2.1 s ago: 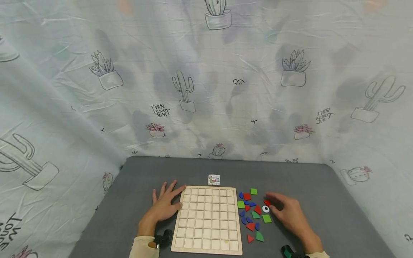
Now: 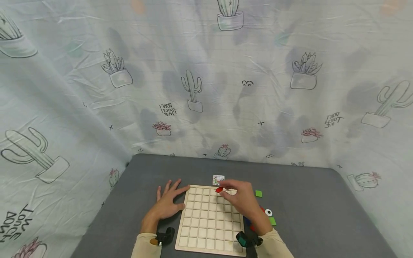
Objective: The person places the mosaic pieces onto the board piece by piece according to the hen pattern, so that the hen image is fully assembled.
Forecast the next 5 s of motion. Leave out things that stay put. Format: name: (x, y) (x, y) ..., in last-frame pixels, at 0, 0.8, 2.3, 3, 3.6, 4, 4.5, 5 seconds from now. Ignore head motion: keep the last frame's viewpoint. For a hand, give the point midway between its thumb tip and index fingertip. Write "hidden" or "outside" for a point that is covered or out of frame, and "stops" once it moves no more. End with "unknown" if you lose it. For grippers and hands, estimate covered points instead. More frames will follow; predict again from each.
red quarter-circle tile: (219, 190) (199, 196) stops
round white eye tile: (268, 213) (268, 213) (268, 213) (268, 213) (268, 213) (269, 211) (277, 207) (276, 207)
right hand: (217, 191) (195, 196) (207, 200) (260, 212) (269, 213) (264, 208) (275, 206) (274, 206)

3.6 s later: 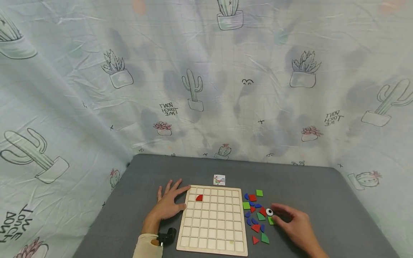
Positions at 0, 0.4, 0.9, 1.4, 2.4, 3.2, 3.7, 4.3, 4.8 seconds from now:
round white eye tile: (270, 212) (270, 211) (278, 207) (277, 207) (240, 202) (202, 203) (198, 205) stops
right hand: (270, 213) (265, 208) (276, 206) (275, 206) (238, 202) (198, 204) (193, 206) (192, 207) (221, 210)

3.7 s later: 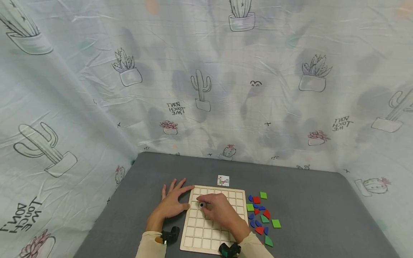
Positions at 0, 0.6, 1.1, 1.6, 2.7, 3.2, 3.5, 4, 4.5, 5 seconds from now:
small red triangle tile: (259, 243) (259, 243) (259, 243) (259, 243) (259, 243) (258, 243) (258, 242) (247, 222) (219, 204) (200, 203)
right hand: (196, 205) (196, 206) (225, 211) (258, 227) (255, 243) (253, 246) (253, 246) (243, 223) (215, 205) (196, 203)

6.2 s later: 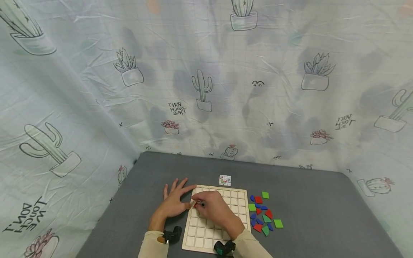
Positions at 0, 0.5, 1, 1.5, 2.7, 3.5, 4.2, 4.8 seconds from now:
light green square tile: (279, 224) (279, 224) (278, 224) (278, 224) (272, 218) (231, 211) (208, 212) (203, 213)
right hand: (190, 204) (214, 210) (251, 218) (273, 219) (270, 219) (229, 212) (206, 212) (199, 214)

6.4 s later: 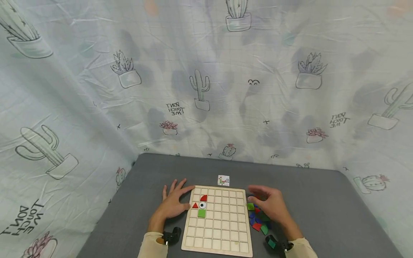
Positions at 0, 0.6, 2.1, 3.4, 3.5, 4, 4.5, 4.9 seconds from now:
light green square tile: (264, 194) (264, 194) (225, 212) (201, 221) stops
right hand: (247, 195) (263, 192) (223, 213) (197, 223) (197, 223) (197, 223) (216, 217) (246, 222)

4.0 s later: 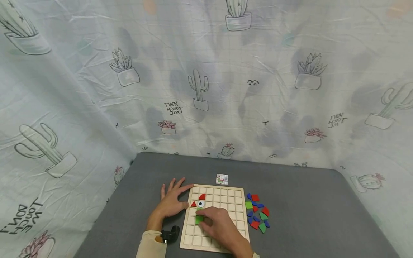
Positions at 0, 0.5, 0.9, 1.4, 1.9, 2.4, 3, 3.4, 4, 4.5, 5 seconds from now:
dark green quarter-circle tile: (263, 228) (263, 228) (263, 228) (262, 231) (261, 234) (260, 241) (258, 240) (236, 232) (204, 229) (200, 228) (198, 229)
right hand: (195, 221) (215, 216) (244, 221) (257, 238) (258, 236) (259, 246) (254, 242) (232, 233) (199, 231) (192, 232) (193, 233)

